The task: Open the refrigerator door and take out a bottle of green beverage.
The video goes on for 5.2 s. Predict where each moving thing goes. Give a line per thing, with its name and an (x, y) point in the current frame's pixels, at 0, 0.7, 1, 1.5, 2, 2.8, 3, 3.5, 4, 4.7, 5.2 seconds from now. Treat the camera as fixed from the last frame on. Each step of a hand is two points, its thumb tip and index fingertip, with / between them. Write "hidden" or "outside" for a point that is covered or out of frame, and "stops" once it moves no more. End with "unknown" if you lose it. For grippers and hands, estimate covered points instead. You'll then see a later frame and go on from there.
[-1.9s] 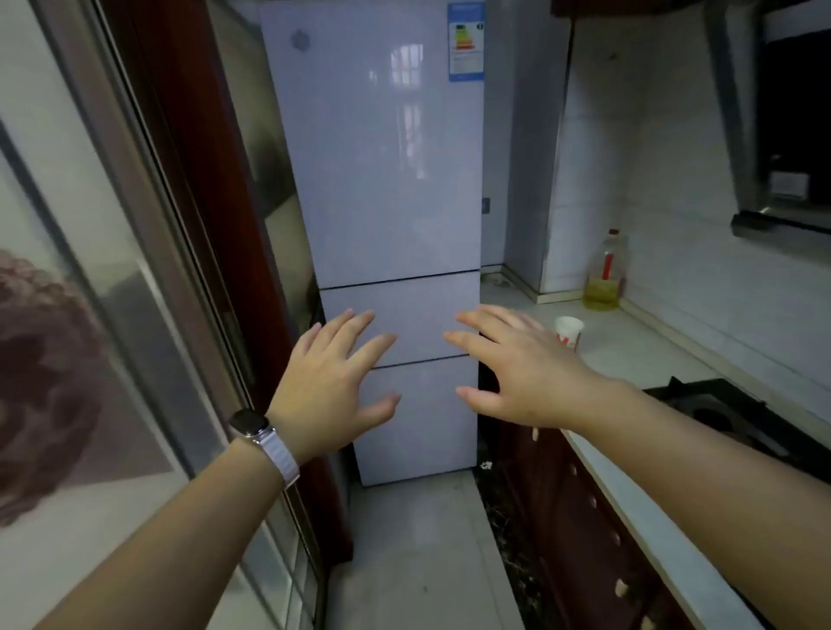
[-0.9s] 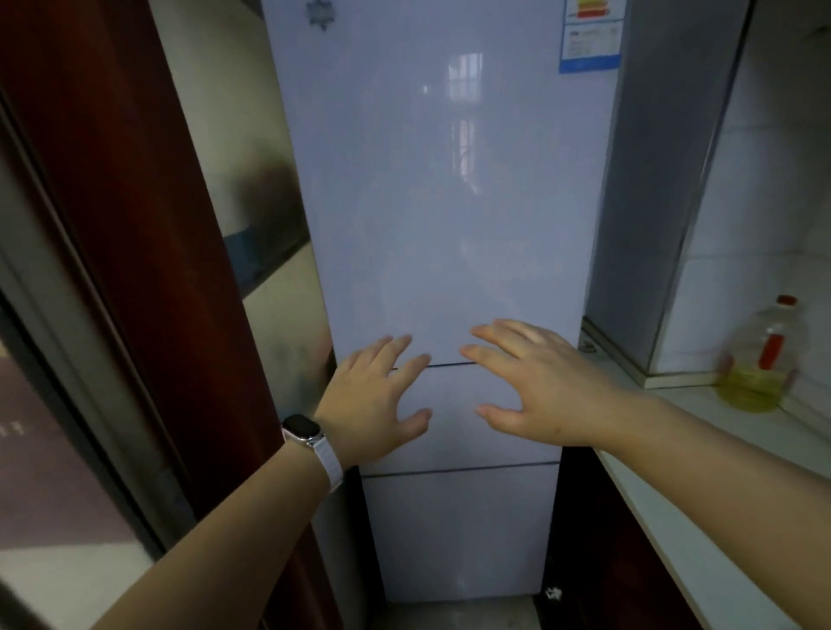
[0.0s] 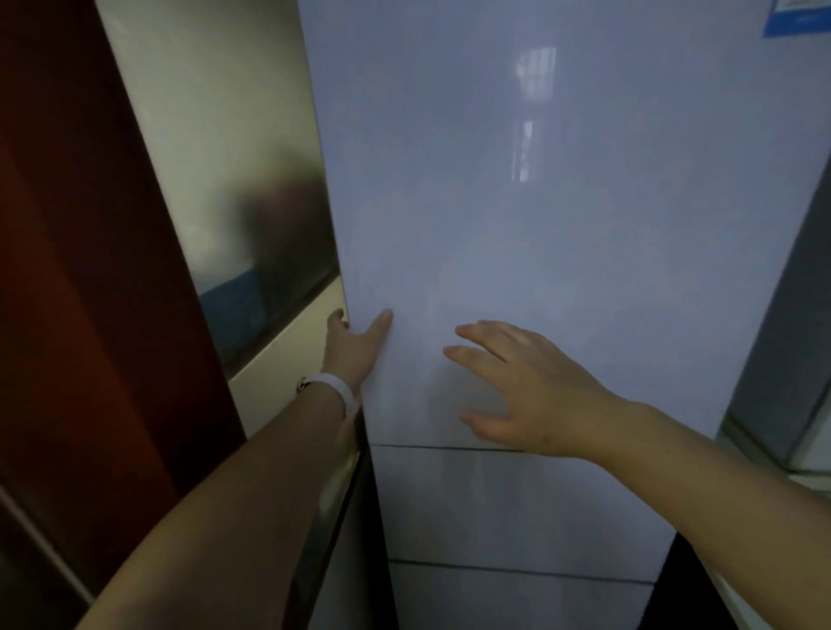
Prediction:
white upper refrigerator door: (552, 208) (542, 214) (544, 231) (590, 239) (796, 320) outside outside outside outside stops
left hand: (390, 311)/(342, 308) (390, 330)/(350, 326) (394, 372)/(350, 365) (437, 531)/(384, 430) outside unknown
right hand: (463, 413)/(451, 349) (450, 435)/(434, 365) (444, 487)/(436, 400) outside/(573, 552) unknown

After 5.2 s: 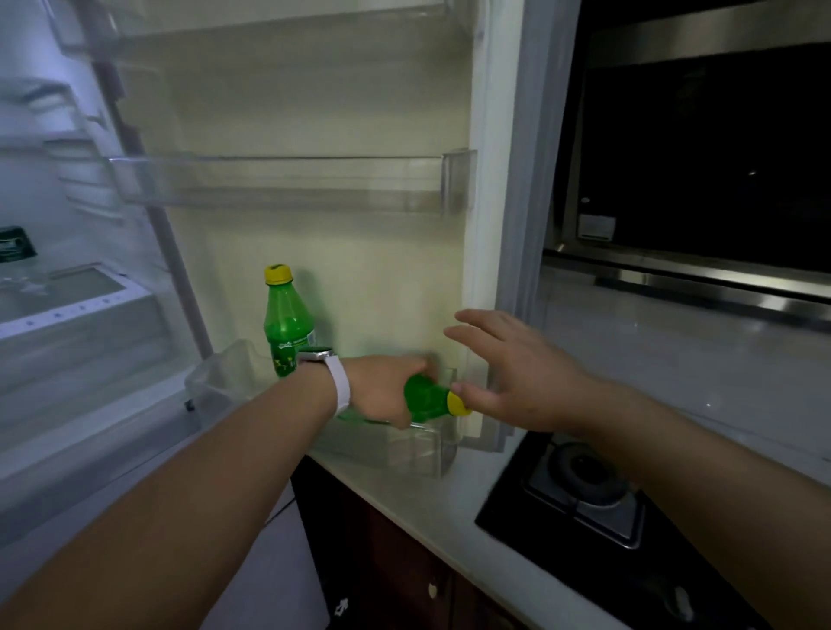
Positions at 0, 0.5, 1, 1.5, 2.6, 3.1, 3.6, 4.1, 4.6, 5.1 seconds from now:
white upper refrigerator door: (331, 214) (331, 214) (331, 214) (331, 214) (330, 248) (239, 295) (11, 281) outside outside outside
green soda bottle: (396, 395) (368, 382) (389, 350) (420, 403) outside hidden hidden outside outside outside
yellow bottle cap: (458, 403) (426, 373) (400, 297) (409, 254) (405, 495) hidden hidden hidden outside outside
left hand: (404, 420)/(430, 385) (388, 413)/(398, 366) (418, 366)/(397, 310) (434, 369)/(390, 323) (453, 571)/(364, 503) outside outside outside outside outside
right hand: (451, 385)/(445, 324) (453, 378)/(445, 326) (461, 379)/(444, 322) (506, 349)/(487, 291) (500, 444)/(494, 338) (375, 607)/(379, 433) outside outside outside outside

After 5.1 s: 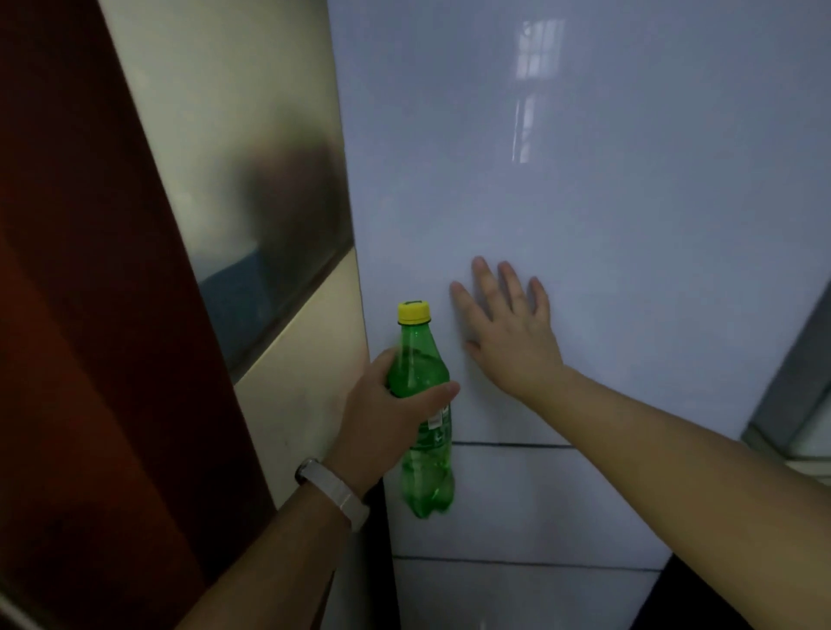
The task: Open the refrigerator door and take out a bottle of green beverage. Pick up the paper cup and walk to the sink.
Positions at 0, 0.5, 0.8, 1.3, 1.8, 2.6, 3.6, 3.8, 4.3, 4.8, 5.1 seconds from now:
green soda bottle: (422, 418) (503, 435) (691, 481) outside outside outside outside hidden hidden hidden hidden
yellow bottle cap: (414, 312) (500, 318) (692, 340) outside outside outside outside hidden hidden hidden hidden
left hand: (457, 385)/(433, 370) (541, 404)/(521, 383) (740, 455)/(710, 421) outside outside outside outside unknown
right hand: (480, 349)/(466, 286) (553, 372)/(554, 299) (783, 437)/(795, 350) outside outside outside unknown

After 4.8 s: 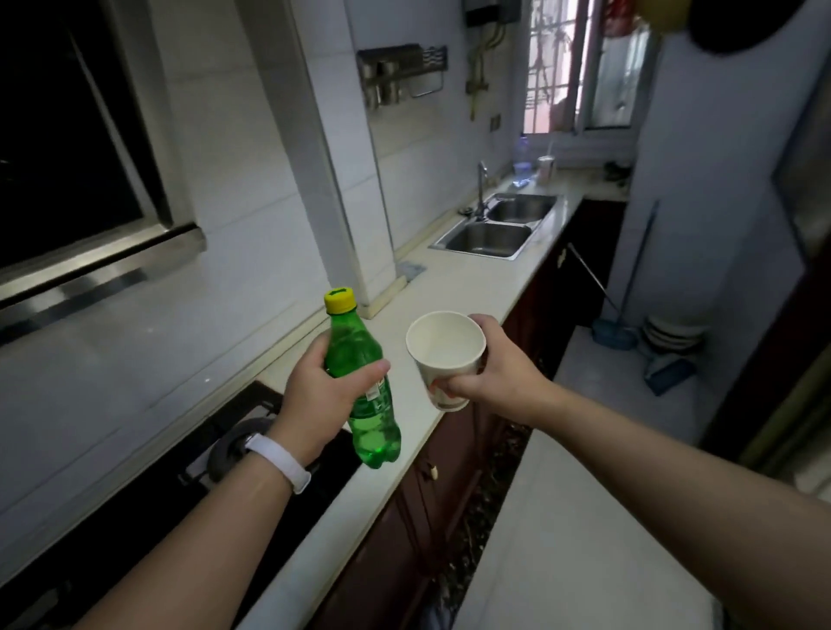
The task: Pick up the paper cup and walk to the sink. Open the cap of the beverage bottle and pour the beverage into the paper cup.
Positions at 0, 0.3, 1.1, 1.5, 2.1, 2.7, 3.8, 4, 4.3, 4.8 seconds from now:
green soda bottle: (362, 390) (432, 343) (481, 253) (516, 233) (484, 238) (443, 243) (431, 275) (429, 271) (426, 248) (430, 227)
yellow bottle cap: (340, 300) (418, 270) (480, 204) (504, 192) (463, 205) (420, 219) (405, 262) (402, 256) (400, 229) (412, 195)
white paper cup with red print: (447, 359) (504, 327) (541, 238) (564, 213) (518, 217) (468, 229) (441, 286) stops
left hand: (389, 366)/(368, 343) (452, 324)/(438, 305) (499, 239)/(488, 230) (529, 223)/(516, 212) (491, 227)/(476, 219) (447, 234)/(432, 228) (434, 268)/(417, 267) (431, 264)/(413, 262) (429, 239)/(411, 237) (434, 217)/(415, 209)
right hand: (441, 384)/(458, 322) (494, 343)/(518, 295) (533, 249)/(553, 216) (561, 222)/(571, 195) (518, 226)/(519, 203) (470, 237)/(465, 220) (452, 294)/(431, 279) (457, 284)/(436, 271) (437, 239)/(430, 236) (414, 178)/(416, 189)

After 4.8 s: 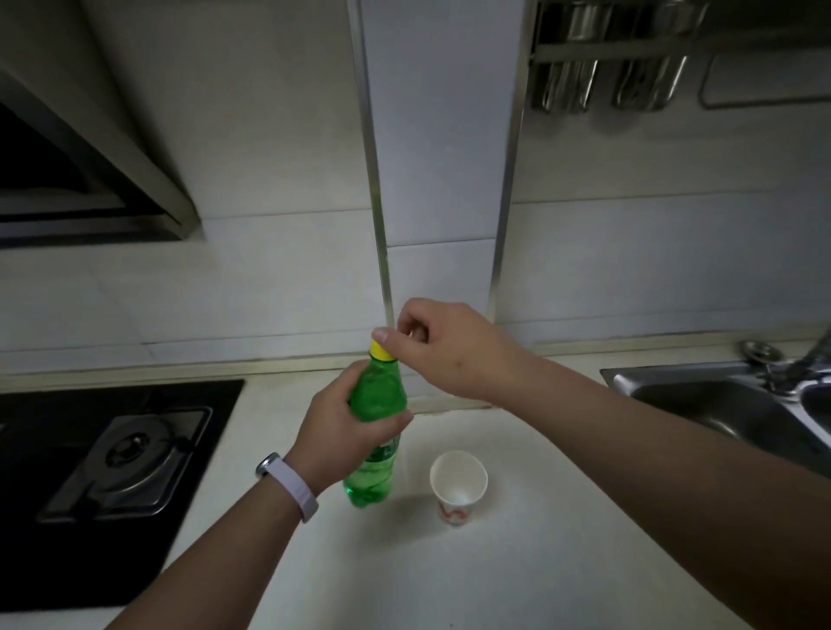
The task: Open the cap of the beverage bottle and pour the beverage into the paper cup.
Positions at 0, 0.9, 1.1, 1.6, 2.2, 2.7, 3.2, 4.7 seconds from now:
green soda bottle: (375, 431) (359, 468) (354, 477) (347, 459) (340, 444) (350, 454) (356, 461) (373, 456)
yellow bottle cap: (382, 348) (381, 387) (379, 403) (373, 386) (361, 385) (382, 383) (387, 387) (433, 375)
left hand: (412, 417)/(394, 370) (397, 463)/(385, 403) (392, 475)/(384, 416) (386, 458)/(373, 401) (376, 445)/(370, 383) (387, 457)/(381, 393) (392, 463)/(384, 400) (410, 459)/(395, 402)
right hand: (377, 326)/(403, 340) (366, 401)/(387, 389) (375, 417)/(377, 405) (360, 381)/(377, 380) (354, 390)/(356, 381) (365, 393)/(378, 385) (368, 390)/(384, 381) (422, 380)/(420, 370)

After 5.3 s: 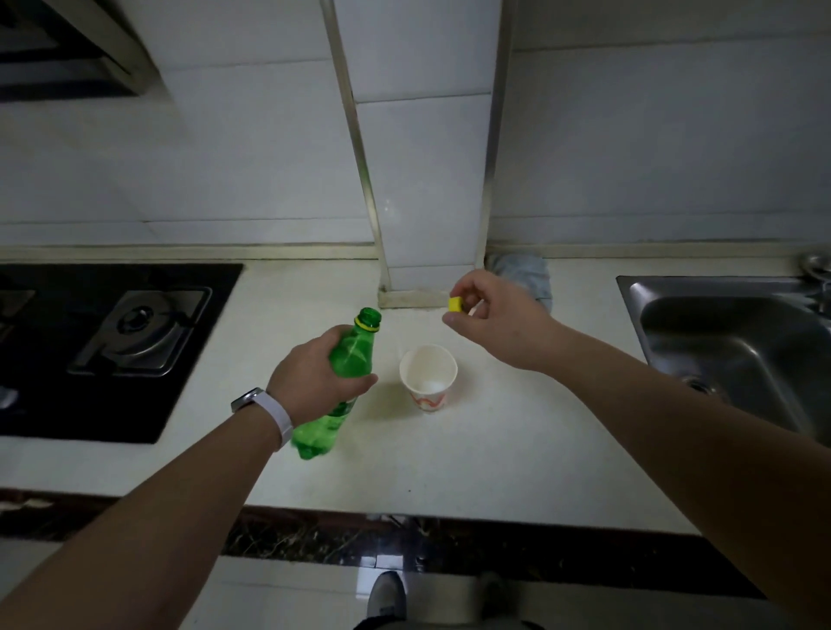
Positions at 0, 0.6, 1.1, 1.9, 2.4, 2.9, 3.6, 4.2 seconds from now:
green soda bottle: (338, 384) (342, 402) (351, 400) (346, 403) (342, 402) (340, 401) stops
yellow bottle cap: (456, 304) (461, 330) (474, 333) (472, 332) (469, 331) (468, 326) (464, 326) (461, 327)
left hand: (376, 374)/(352, 325) (381, 398)/(376, 350) (386, 401)/(391, 354) (385, 399)/(386, 352) (380, 401)/(381, 358) stops
right hand: (443, 312)/(453, 298) (451, 340)/(457, 319) (462, 345)/(468, 322) (462, 342)/(467, 321) (459, 341)/(464, 319) (457, 337)/(462, 315) stops

